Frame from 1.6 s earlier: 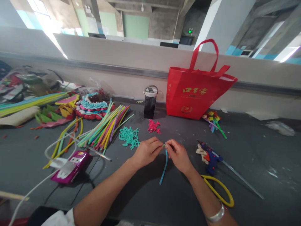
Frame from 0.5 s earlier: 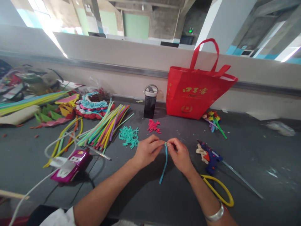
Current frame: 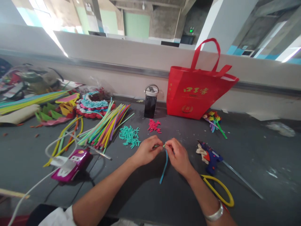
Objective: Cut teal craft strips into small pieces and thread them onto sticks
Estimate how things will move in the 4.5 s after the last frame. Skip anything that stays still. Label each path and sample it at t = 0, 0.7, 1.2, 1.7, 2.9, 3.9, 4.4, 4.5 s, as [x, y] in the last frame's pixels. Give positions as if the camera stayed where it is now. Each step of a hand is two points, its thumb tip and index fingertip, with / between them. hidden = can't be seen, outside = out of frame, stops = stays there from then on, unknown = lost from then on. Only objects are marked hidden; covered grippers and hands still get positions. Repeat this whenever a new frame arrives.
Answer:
light green pipe cleaner: [164, 146] [163, 144] [164, 145] [164, 146] [164, 147] [153, 160] stops
right hand: [167, 146]/[166, 149] [168, 145]/[167, 147] [167, 144]/[166, 150] [166, 145]/[166, 151] [166, 146]/[165, 146] [167, 145]/[165, 146] [168, 143]/[165, 139] [166, 144]/[164, 143]

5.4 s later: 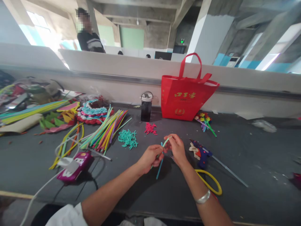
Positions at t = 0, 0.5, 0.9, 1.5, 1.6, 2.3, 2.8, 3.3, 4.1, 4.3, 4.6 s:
blue pipe cleaner: [161, 163] [162, 160] [161, 162] [155, 164] [151, 164] [161, 154] [156, 163] [152, 165] stops
light green pipe cleaner: [164, 145] [163, 158] [162, 158] [153, 165] [149, 164] [161, 156] [155, 166] [152, 162] stops
left hand: [165, 149]/[166, 153] [161, 172]/[160, 180] [161, 175]/[158, 172] [154, 145]/[155, 150] [155, 145]/[155, 150] [161, 160]/[160, 170] [151, 178]/[150, 186] [121, 135]/[121, 137] [113, 131]/[112, 130] [114, 129]/[113, 132] [114, 130]/[112, 129]
right hand: [168, 137]/[167, 139] [166, 139]/[166, 141] [162, 143]/[163, 145] [152, 141]/[152, 142] [152, 140]/[152, 142] [163, 136]/[162, 140] [158, 139]/[157, 144] [155, 143]/[154, 148] stops

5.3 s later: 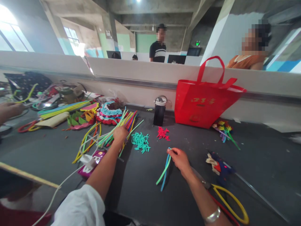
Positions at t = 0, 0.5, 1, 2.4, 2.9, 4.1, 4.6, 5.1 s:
blue pipe cleaner: [166, 171] [166, 171] [166, 172] [167, 169] [173, 164] [172, 145] [174, 164] [173, 163]
light green pipe cleaner: [166, 169] [166, 169] [165, 169] [167, 166] [168, 159] stops
pink pipe cleaner: hidden hidden hidden [154, 134] [167, 145] [166, 145] [158, 157] [158, 156]
left hand: [127, 128]/[127, 130] [128, 132]/[127, 132] [127, 130]/[126, 131] [155, 132]/[152, 134] [166, 146]/[167, 148] [167, 146]/[169, 145] [168, 148]/[168, 151] [168, 148]/[168, 152]
right hand: [168, 149]/[168, 154] [168, 150]/[167, 154] [168, 149]/[167, 155] [172, 148]/[173, 151] [180, 143]/[178, 135] [172, 149]/[168, 149] [173, 147]/[170, 147] [173, 147]/[169, 147]

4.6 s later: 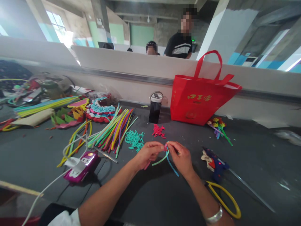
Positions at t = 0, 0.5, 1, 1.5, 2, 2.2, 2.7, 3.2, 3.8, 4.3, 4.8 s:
right hand: [170, 146]/[166, 146] [169, 147]/[165, 146] [170, 146]/[166, 145] [172, 145]/[168, 144] [171, 146]/[167, 145] [171, 146]/[167, 144] [172, 145]/[168, 144] [172, 145]/[168, 144] [171, 145]/[167, 145] [181, 138]/[179, 139] [219, 133]/[218, 131]

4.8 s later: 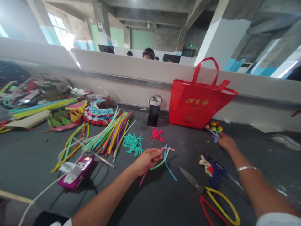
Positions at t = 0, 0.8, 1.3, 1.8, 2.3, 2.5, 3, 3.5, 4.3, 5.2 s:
pipe cleaner flower with lavender stem: [214, 132] [215, 133] [216, 133] [217, 133] [217, 133] [217, 133] [215, 138] [216, 144] stops
left hand: [162, 150]/[161, 158] [163, 152]/[162, 160] [162, 151]/[161, 159] [161, 150]/[159, 157] [161, 150]/[159, 156] [160, 149]/[159, 156] [160, 148]/[158, 155] [161, 150]/[161, 156] [161, 153]/[159, 157] [162, 157]/[163, 162]

